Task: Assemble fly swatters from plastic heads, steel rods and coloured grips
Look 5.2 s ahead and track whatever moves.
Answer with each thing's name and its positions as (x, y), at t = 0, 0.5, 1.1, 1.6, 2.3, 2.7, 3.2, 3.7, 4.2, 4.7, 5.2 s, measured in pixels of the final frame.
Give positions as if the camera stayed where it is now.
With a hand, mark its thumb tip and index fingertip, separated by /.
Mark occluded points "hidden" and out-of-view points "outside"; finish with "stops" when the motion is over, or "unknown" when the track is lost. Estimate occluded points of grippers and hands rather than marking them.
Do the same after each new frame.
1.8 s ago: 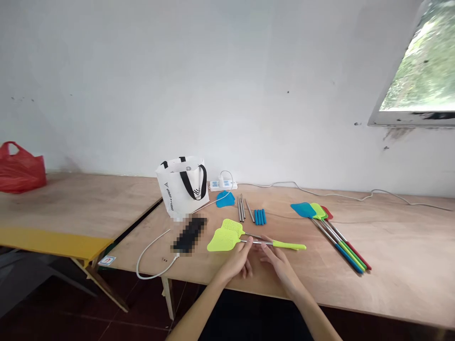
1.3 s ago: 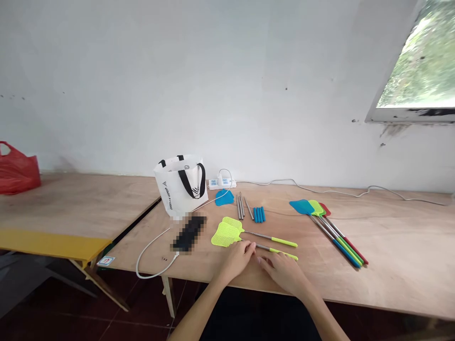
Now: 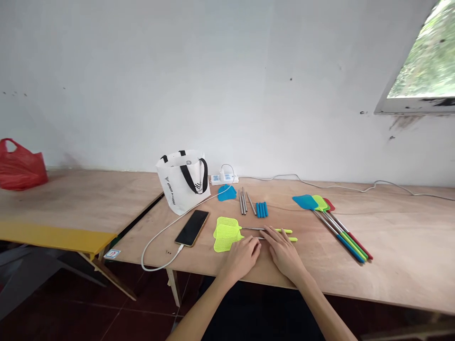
lime green fly swatter: (248, 240) (248, 240) (248, 238) (249, 237) (249, 236) (246, 236) (245, 229) (306, 206) (282, 210) (315, 220) (318, 225)
lime green fly swatter: (251, 228) (251, 229) (251, 229) (251, 229) (252, 227) (249, 230) (248, 225) (310, 204) (286, 208) (320, 219) (323, 224)
left hand: (259, 245)/(259, 250) (259, 245)/(259, 248) (259, 246)/(258, 250) (251, 243)/(255, 235) (258, 246)/(260, 247) (261, 247)/(262, 250) (262, 250)/(264, 254) (262, 251)/(265, 255) (262, 251)/(265, 255) (262, 250)/(265, 255) (262, 251)/(265, 249)
right hand: (275, 245)/(259, 232) (267, 244)/(262, 242) (266, 244)/(261, 242) (267, 243)/(260, 240) (268, 243)/(262, 242) (269, 240)/(263, 237) (269, 240)/(261, 235) (321, 222)/(318, 221) (303, 225)/(298, 225) (325, 236)/(321, 227) (273, 244)/(266, 234)

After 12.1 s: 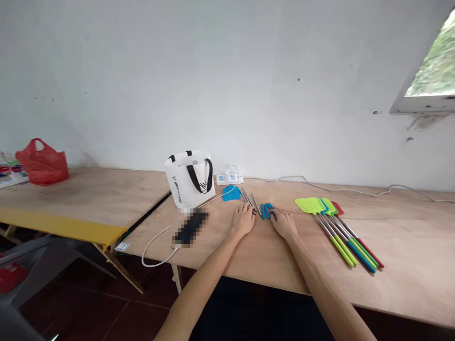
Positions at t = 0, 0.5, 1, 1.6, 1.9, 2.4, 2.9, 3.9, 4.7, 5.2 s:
steel rod: (246, 204) (241, 205) (262, 249) (253, 236) (257, 236) (253, 224) (253, 224) (247, 251) (249, 249) (257, 243)
steel rod: (248, 203) (244, 205) (270, 252) (257, 234) (259, 234) (255, 219) (255, 219) (250, 239) (248, 246) (254, 240)
blue handle grip: (269, 210) (277, 210) (283, 231) (280, 230) (280, 229) (280, 228) (278, 227) (281, 232) stops
blue handle grip: (272, 209) (280, 210) (286, 230) (283, 229) (283, 228) (283, 228) (282, 227) (285, 234) stops
blue plastic swatter heads: (231, 193) (231, 193) (231, 193) (231, 193) (231, 193) (231, 192) (231, 192) (227, 225) stops
left hand: (253, 214)/(255, 211) (249, 216)/(250, 213) (256, 246)/(269, 240) (251, 236)/(245, 234) (250, 235)/(248, 235) (243, 202)/(240, 198) (245, 198)/(239, 192) (238, 229)/(235, 222) (235, 232)/(233, 217) (232, 234)/(235, 218)
right hand: (273, 215)/(269, 213) (279, 218)/(275, 218) (283, 245)/(279, 239) (278, 244)/(276, 238) (277, 245)/(276, 235) (277, 245)/(277, 233) (275, 245)/(273, 231) (258, 250)/(253, 236) (264, 248)/(256, 245) (271, 248)/(259, 240)

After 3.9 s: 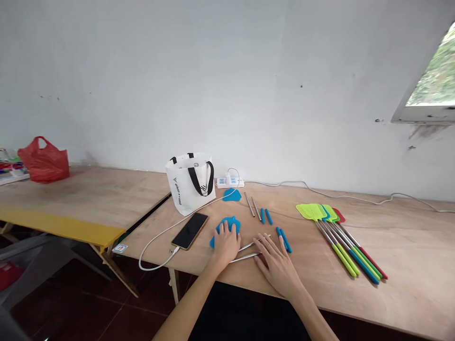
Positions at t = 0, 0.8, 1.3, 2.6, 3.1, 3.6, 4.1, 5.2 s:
steel rod: (245, 258) (248, 256) (256, 250) (265, 246) (263, 242) stops
steel rod: (249, 245) (247, 253) (253, 246) (267, 251) (265, 247) (264, 246) (264, 246) (266, 249)
blue handle grip: (282, 240) (282, 240) (282, 240) (288, 239) (291, 245) (292, 242) (291, 243) (289, 246)
left hand: (237, 234)/(234, 227) (234, 237)/(232, 222) (231, 239)/(235, 223) (251, 246)/(251, 244) stops
right hand: (257, 257)/(253, 243) (263, 256)/(255, 252) (270, 255)/(259, 247) (289, 247)/(284, 241) (289, 247)/(283, 239) (295, 244)/(288, 236) (294, 246)/(288, 240) (291, 246)/(283, 244)

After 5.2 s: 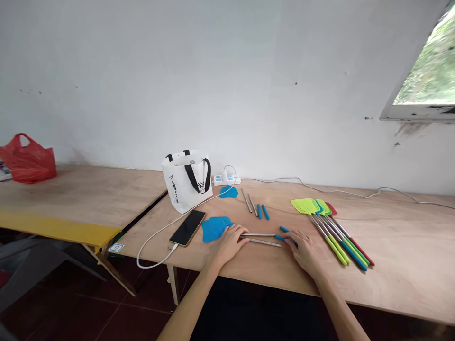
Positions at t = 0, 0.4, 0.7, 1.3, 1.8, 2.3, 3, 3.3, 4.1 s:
blue handle grip: (285, 239) (284, 239) (286, 236) (283, 237) (279, 240) (271, 239) (271, 239) (272, 239) (273, 246)
right hand: (287, 239)/(279, 238) (285, 239)/(278, 238) (289, 236)/(280, 232) (287, 239)/(276, 236) (281, 240)/(271, 238) (274, 243)/(263, 237) (291, 236)/(289, 233) (292, 235)/(288, 231) (290, 236)/(284, 231)

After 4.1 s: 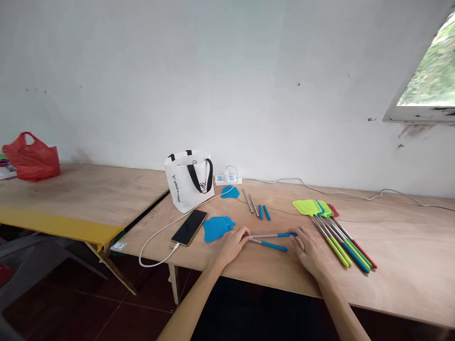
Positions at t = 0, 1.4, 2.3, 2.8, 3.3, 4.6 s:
steel rod: (264, 236) (260, 231) (260, 230) stops
blue handle grip: (274, 246) (281, 240) stops
blue handle grip: (288, 234) (277, 234) stops
left hand: (251, 237)/(250, 239) (244, 236)/(251, 234) (244, 236)/(250, 231) (244, 236)/(249, 230) (244, 235)/(241, 225) (227, 233)/(224, 222)
right hand: (291, 237)/(286, 232) (281, 241)/(277, 239) (283, 241)/(276, 236) (283, 241)/(277, 233) (283, 242)/(288, 230) (283, 240)/(283, 232)

